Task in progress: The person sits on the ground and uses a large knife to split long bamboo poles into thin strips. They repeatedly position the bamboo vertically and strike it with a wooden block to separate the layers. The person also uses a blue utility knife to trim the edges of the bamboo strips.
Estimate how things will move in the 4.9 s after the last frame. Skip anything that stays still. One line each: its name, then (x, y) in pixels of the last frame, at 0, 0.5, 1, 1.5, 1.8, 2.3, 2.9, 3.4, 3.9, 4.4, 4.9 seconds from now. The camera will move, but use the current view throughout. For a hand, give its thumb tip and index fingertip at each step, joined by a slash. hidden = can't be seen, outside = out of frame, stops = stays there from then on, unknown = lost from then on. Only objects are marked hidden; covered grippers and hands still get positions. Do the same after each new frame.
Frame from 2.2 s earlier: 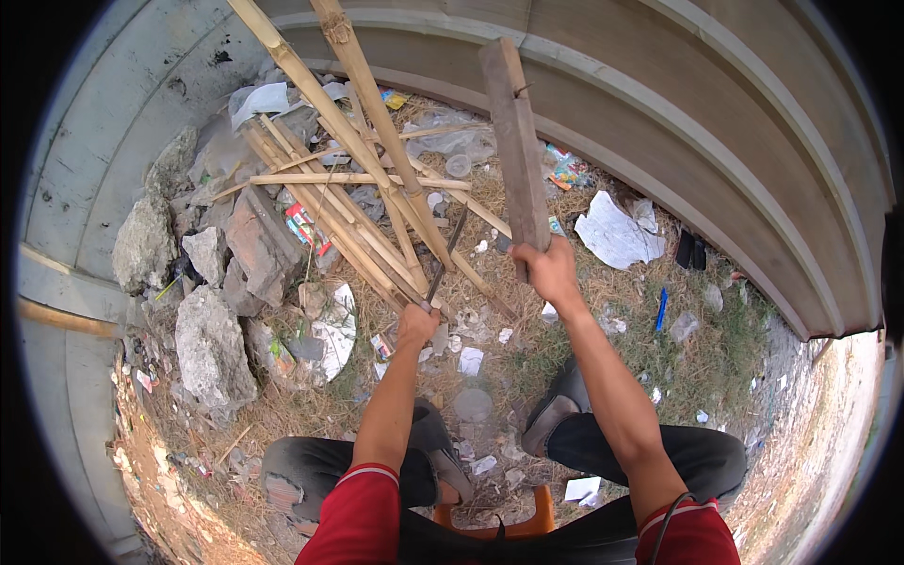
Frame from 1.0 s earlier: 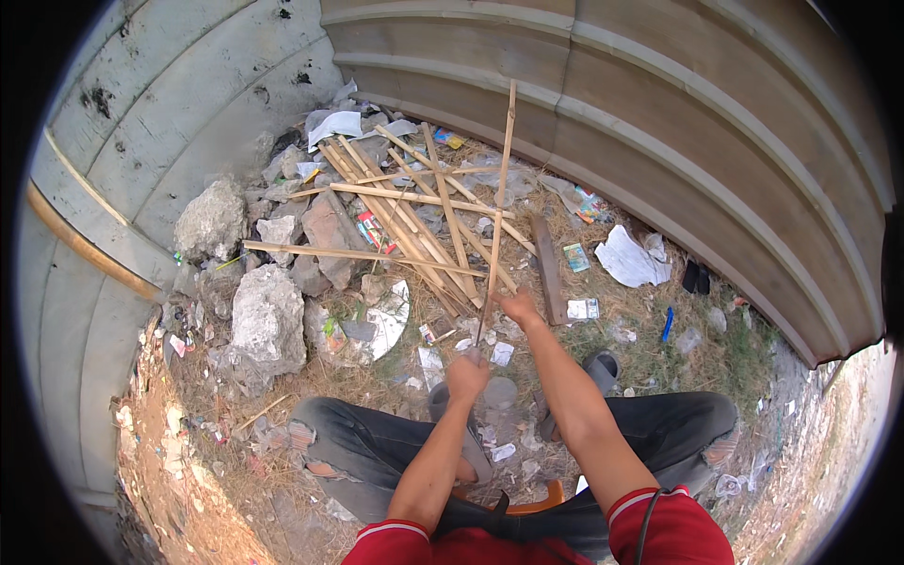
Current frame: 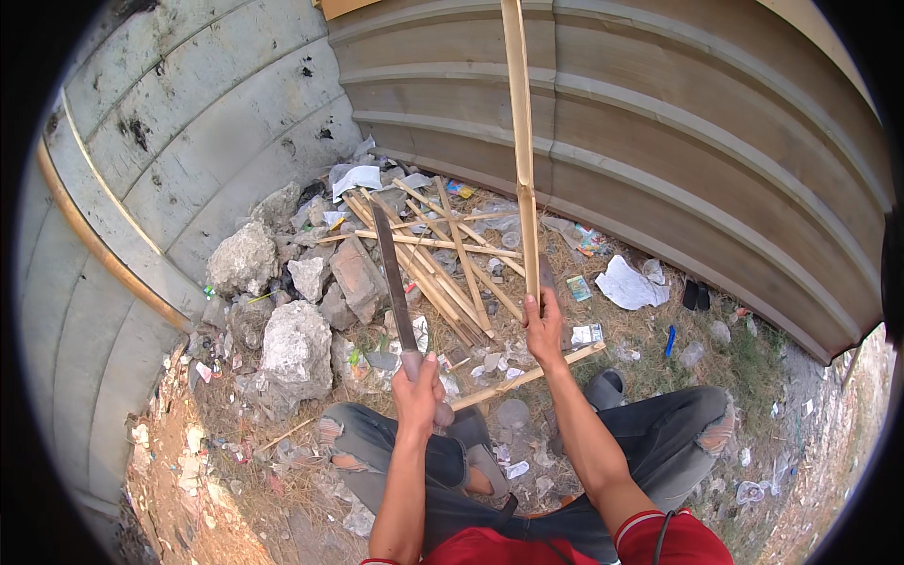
large knife (machete): (397, 297) (397, 279) (444, 247) (361, 257) (354, 255) (451, 170) (534, 202) (574, 217) (601, 235) (504, 240) (442, 212)
dark wooden block: (548, 282) (548, 282) (548, 282) (548, 282) (548, 282) (548, 282) (548, 282) (548, 282) (548, 282) (548, 282) (567, 286)
long split bamboo piece: (524, 162) (579, 140) (622, 119) (605, 102) (555, 117) (535, 202) (535, 252) (549, 242) (570, 258) (543, 253) (522, 233)
left hand: (435, 354)/(433, 371) (448, 346)/(444, 363) (490, 318)/(484, 326) (405, 287)/(410, 299) (368, 307)/(392, 318) (447, 291)/(466, 310) (537, 311)/(528, 334) (582, 337)/(566, 352) (591, 364)/(570, 372) (505, 354)/(509, 368) (440, 343)/(441, 363)
right hand: (533, 295)/(531, 294) (529, 226)/(530, 215) (538, 195)/(544, 184) (561, 229)/(566, 207) (526, 295)/(530, 281) (530, 347)/(532, 337) (533, 374)/(534, 363) (534, 356)/(537, 349) (533, 350)/(536, 342) (551, 352)/(566, 334) (553, 346)/(572, 331)

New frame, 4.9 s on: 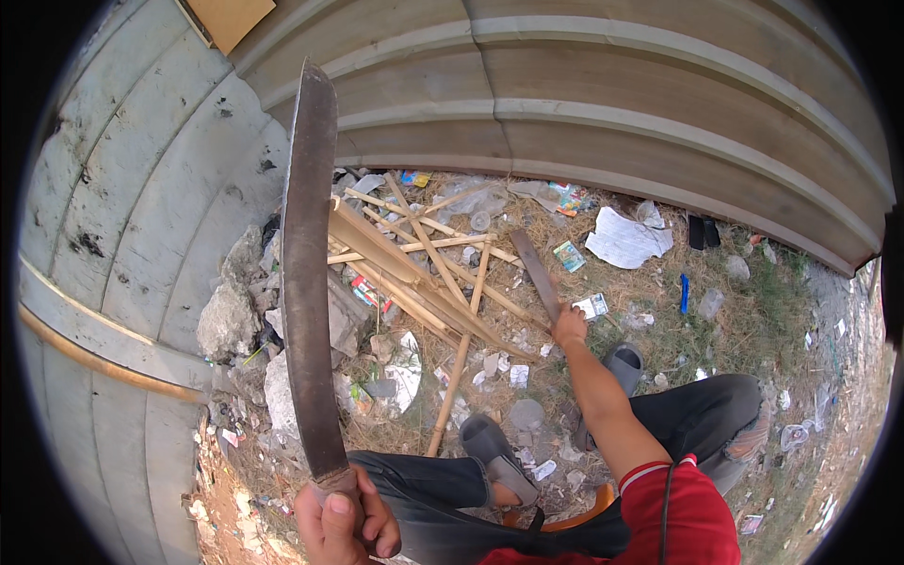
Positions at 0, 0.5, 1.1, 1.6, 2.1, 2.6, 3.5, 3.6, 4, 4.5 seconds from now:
large knife (machete): (307, 304) (296, 325) (292, 390) (305, 368) (327, 366) (356, 351) (379, 311) (388, 301) (386, 296) (453, 337)
dark wooden block: (538, 278) (561, 286) (571, 191) outside outside (450, 45) hidden hidden outside (531, 278)
long split bamboo piece: (424, 287) (393, 332) (388, 411) (391, 396) (393, 390) (388, 348) (424, 312) (437, 303) (425, 286) (444, 256)
left hand: (334, 493)/(370, 475) (329, 478)/(359, 484) (351, 509)/(376, 512) (371, 497)/(392, 500) (374, 483)/(393, 490) (382, 439)/(395, 460) (372, 390)/(364, 422) (378, 385)/(370, 415) (382, 363)/(378, 396) (433, 372)/(413, 390)
right hand: (550, 327)/(568, 305) (577, 290)/(572, 299) (605, 241)/(577, 230) outside outside (566, 158)/(591, 97) unknown

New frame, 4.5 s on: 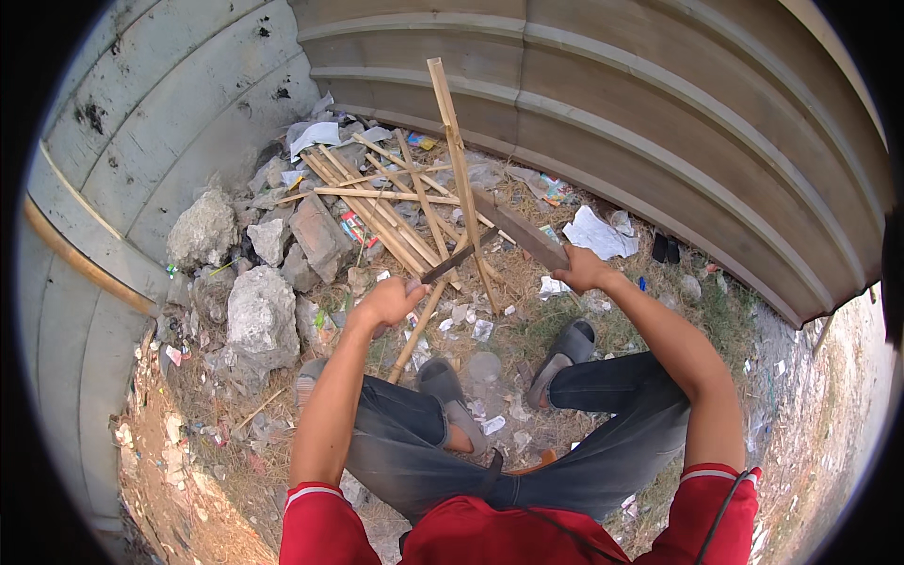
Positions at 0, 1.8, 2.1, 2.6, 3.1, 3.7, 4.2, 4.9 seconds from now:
large knife (machete): (452, 263) (479, 328) (481, 334) (477, 334) (480, 333) (489, 305) (481, 288) (472, 279)
dark wooden block: (524, 236) (573, 228) (533, 323) (534, 287) (538, 276) (565, 281) stops
long split bamboo piece: (465, 191) (539, 185) (525, 180) (483, 181) (459, 186) (420, 167) (312, 262) (316, 269)
left hand: (427, 290)/(402, 306) (473, 348)/(458, 357) (474, 355)/(460, 363) (473, 355)/(459, 364) (476, 356)/(463, 368) (489, 333)/(486, 351) (358, 245)/(328, 280) (273, 267)/(273, 264)
right hand: (554, 282)/(567, 265) (555, 273)/(569, 273) (539, 345)/(558, 335) (523, 341)/(545, 335) (524, 336)/(547, 330) (498, 331)/(514, 328) (494, 339)/(508, 340) (481, 321)/(485, 324)

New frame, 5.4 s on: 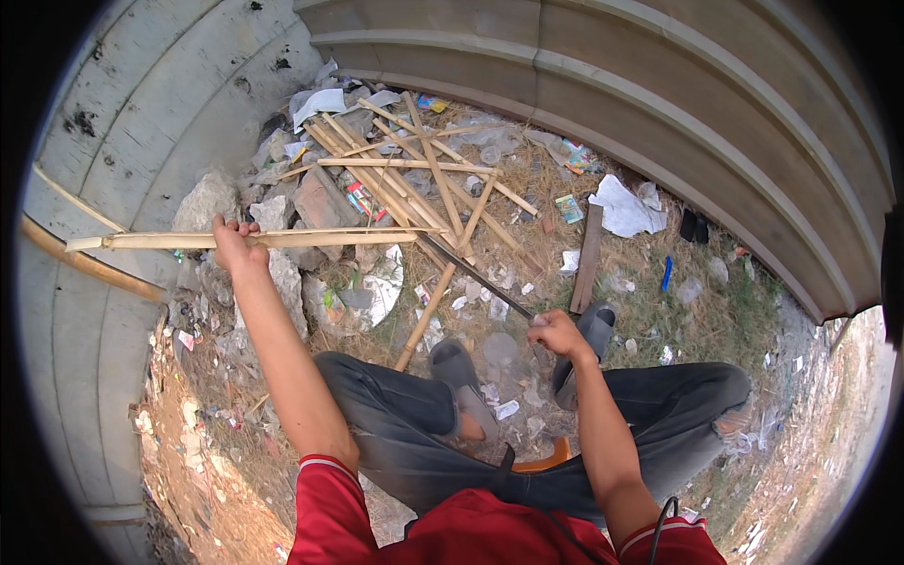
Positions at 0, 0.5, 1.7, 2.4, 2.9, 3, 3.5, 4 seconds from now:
large knife (machete): (480, 280) (540, 280) (536, 235) (575, 147) (509, 197) (512, 186) (507, 195) (538, 186)
long split bamboo piece: (261, 239) (330, 173) hidden hidden hidden hidden hidden hidden
long split bamboo piece: (446, 275) (446, 275) (439, 116) (499, 145) (460, 150) (458, 148) (450, 152) (478, 214)
left hand: (216, 212)/(226, 223) (293, 130)/(271, 154) (402, 215)/(399, 213) (496, 226)/(493, 215) (467, 187)/(466, 181) (467, 194)/(465, 188) (460, 191)/(457, 182) (466, 271)/(466, 225)
right hand: (530, 335)/(533, 331) (553, 326)/(566, 329) (537, 297)/(542, 304) (519, 259)/(538, 251) (485, 316)/(502, 301) (485, 313)/(503, 300) (487, 317)/(510, 305) (508, 312)/(524, 305)

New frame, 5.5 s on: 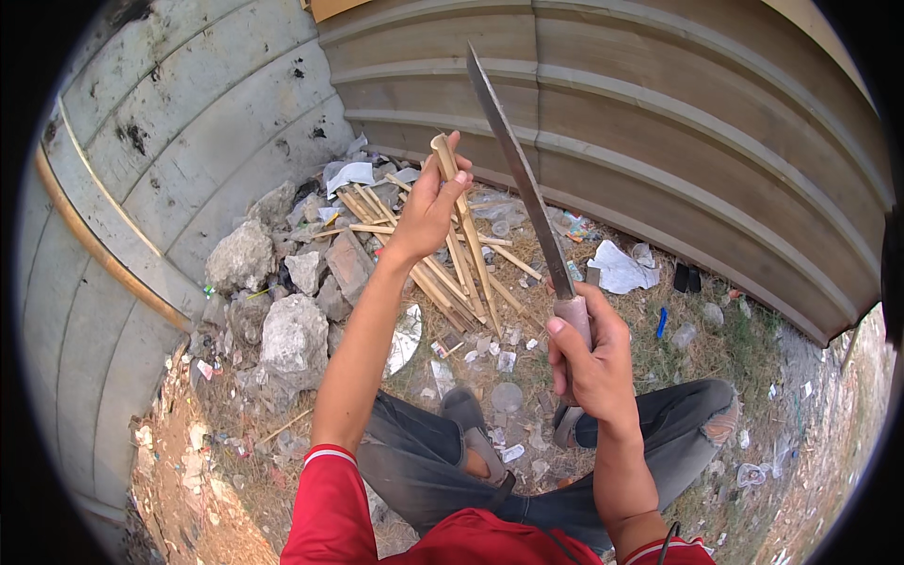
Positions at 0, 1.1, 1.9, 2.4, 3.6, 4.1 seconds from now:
large knife (machete): (531, 198) (505, 204) (499, 206) (503, 207) (486, 205) (497, 212)
left hand: (463, 172)/(456, 139) (475, 173)/(473, 153) (472, 171)/(472, 157) (474, 174)/(470, 154) (451, 166)/(433, 123) (475, 34)/(465, 23)
right hand: (551, 322)/(554, 290) (534, 324)/(544, 263) (533, 323)/(542, 264) (535, 324)/(542, 264) (528, 327)/(532, 263) (557, 335)/(554, 272)

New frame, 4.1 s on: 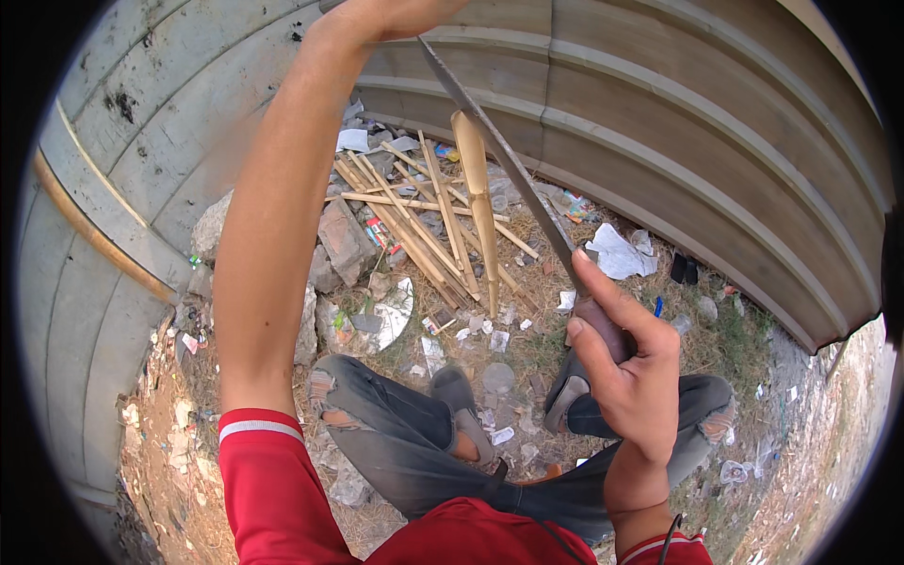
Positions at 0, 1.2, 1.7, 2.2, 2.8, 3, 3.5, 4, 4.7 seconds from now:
large knife (machete): (523, 186) (453, 166) (401, 155) (422, 152) (444, 189) (473, 211) (499, 228) (495, 221) (478, 288)
dark wooden block: (600, 278) (600, 278) (588, 280) (600, 247) (537, 79) (536, 82) (552, 109) stops
long split bamboo piece: (482, 212) (510, 180) (479, 177) (493, 170) (501, 178) (507, 184) (525, 192) (520, 188) (507, 187)
left hand: outside (438, 259)/(445, 246) (375, 251)/(384, 253) (394, 248)/(401, 248) (423, 262)/(403, 247) (466, 298)/(445, 278) (495, 308)/(474, 288) (492, 306)/(476, 279) (479, 322)/(474, 314)
right hand: (579, 328)/(583, 259) (578, 283)/(577, 278) (560, 329)/(588, 317) (577, 283)/(584, 282) (598, 117)/(603, 73) (610, 136)/(617, 98) (605, 183)/(616, 146) unknown

